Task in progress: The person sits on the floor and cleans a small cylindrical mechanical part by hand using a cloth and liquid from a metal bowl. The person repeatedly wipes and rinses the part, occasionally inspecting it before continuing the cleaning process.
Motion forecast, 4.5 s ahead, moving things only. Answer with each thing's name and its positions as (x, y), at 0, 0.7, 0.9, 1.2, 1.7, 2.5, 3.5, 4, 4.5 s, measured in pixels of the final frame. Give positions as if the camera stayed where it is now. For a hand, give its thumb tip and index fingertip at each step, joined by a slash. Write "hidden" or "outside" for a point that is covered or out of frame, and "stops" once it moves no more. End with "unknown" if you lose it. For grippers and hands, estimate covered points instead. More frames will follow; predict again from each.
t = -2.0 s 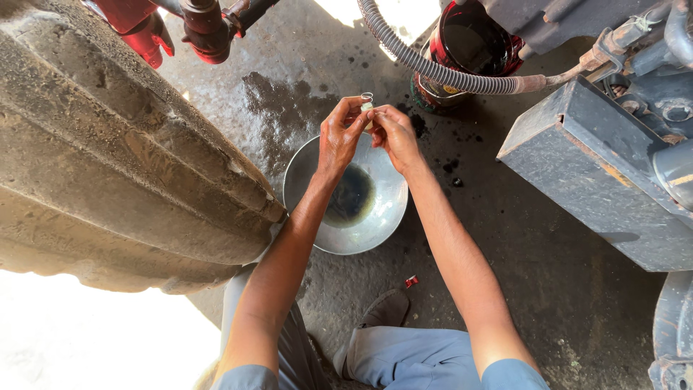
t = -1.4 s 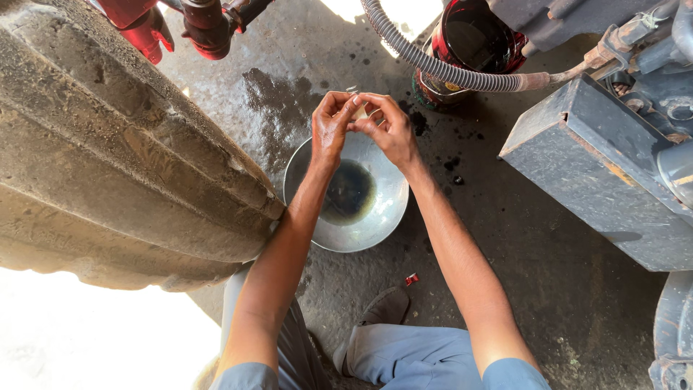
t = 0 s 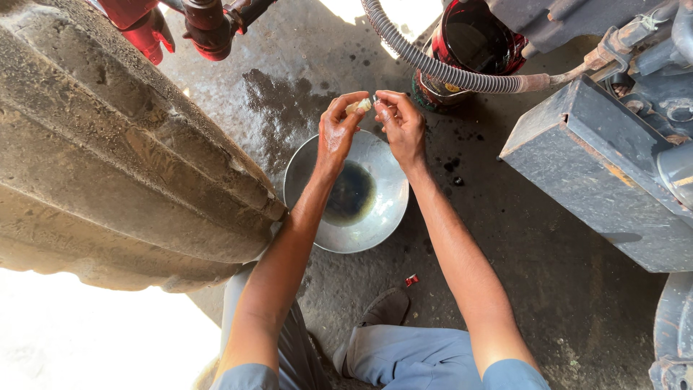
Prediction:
small cream plastic filter strainer: (358, 106) (352, 108) (351, 105) (350, 105) (351, 109) (352, 110) (376, 113) (388, 121) (389, 127)
small metal coil spring: (375, 99) (365, 103) (368, 101) (366, 103) (363, 108) (362, 111) (390, 108) (400, 119) (404, 127)
small cylindrical metal filter cup: hidden hidden hidden hidden hidden hidden outside outside (573, 185)
left hand: (361, 109)/(365, 96) (350, 111)/(352, 100) (357, 102)/(353, 94) (344, 98)/(352, 101) (342, 102)/(352, 107) (344, 104)/(352, 107) (381, 113)/(376, 103) (393, 120)/(393, 110) (389, 127)/(397, 120)
right hand: (378, 106)/(379, 92) (370, 110)/(369, 103) (374, 108)/(371, 102) (370, 109)/(368, 106) (369, 112)/(367, 113) (364, 116)/(365, 116) (414, 130)/(419, 113) outside (561, 194)/(575, 168)

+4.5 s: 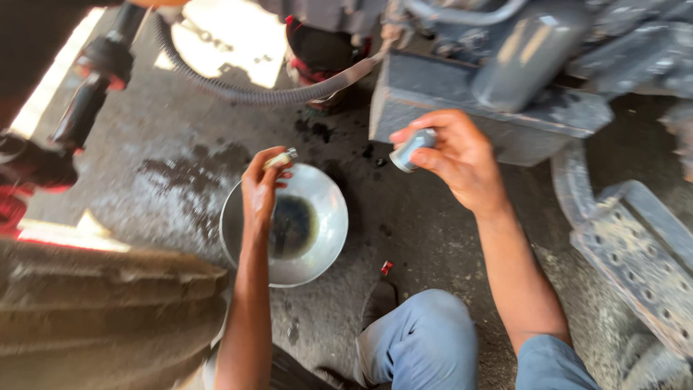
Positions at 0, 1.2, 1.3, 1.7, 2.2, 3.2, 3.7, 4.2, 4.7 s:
small cream plastic filter strainer: (278, 160) (286, 173) (290, 175) (291, 176) (289, 180) (284, 185) (276, 185) (266, 185) (266, 183)
small metal coil spring: (291, 154) (305, 170) (309, 174) hidden hidden hidden (356, 173) hidden hidden
small cylindrical metal filter cup: (414, 149) (331, 175) (328, 174) (310, 174) (317, 181) (291, 182) (280, 182) (270, 182) (269, 180)
left hand: (277, 161)/(283, 151) (284, 171)/(292, 170) (291, 173)/(298, 170) (298, 171)/(299, 166) (304, 171)/(310, 174) (289, 184)/(285, 180) (281, 184)/(273, 178) (270, 182)/(264, 179) (269, 182)/(264, 177)
right hand: (420, 156)/(422, 128) (338, 157)/(323, 166) (337, 157)/(323, 166) (327, 166)/(321, 156) (354, 195)/(356, 183) (390, 164)/(386, 160) (359, 172)/(358, 170) (302, 213)/(296, 208) (297, 215)/(299, 202)

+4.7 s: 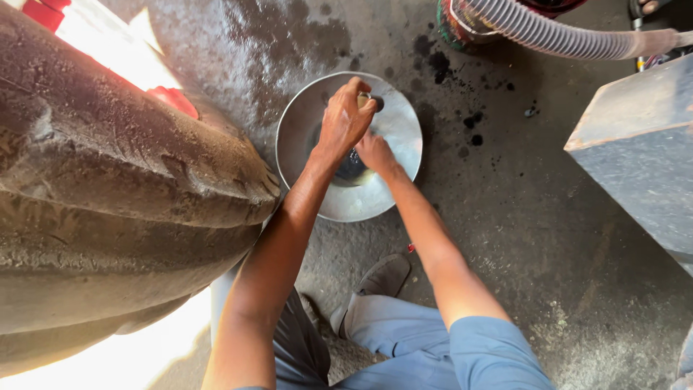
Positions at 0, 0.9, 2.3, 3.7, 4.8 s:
right hand: (351, 141)/(361, 128) (355, 139)/(355, 138) (359, 116)/(350, 123) (351, 145)/(360, 125) (362, 152)/(366, 147)

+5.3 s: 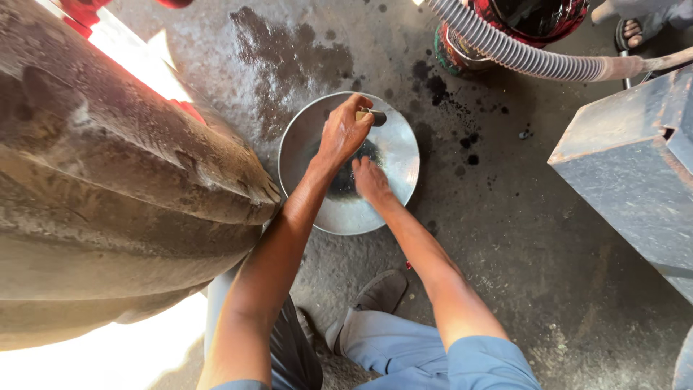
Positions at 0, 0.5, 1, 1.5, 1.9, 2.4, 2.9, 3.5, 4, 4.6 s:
right hand: (351, 169)/(360, 165) (355, 168)/(364, 161) (358, 171)/(360, 171) (356, 168)/(363, 169) (356, 171)/(366, 165) (351, 168)/(361, 168) (351, 158)/(346, 160) (360, 171)/(364, 165) (358, 163)/(365, 171) (344, 169)/(343, 173)

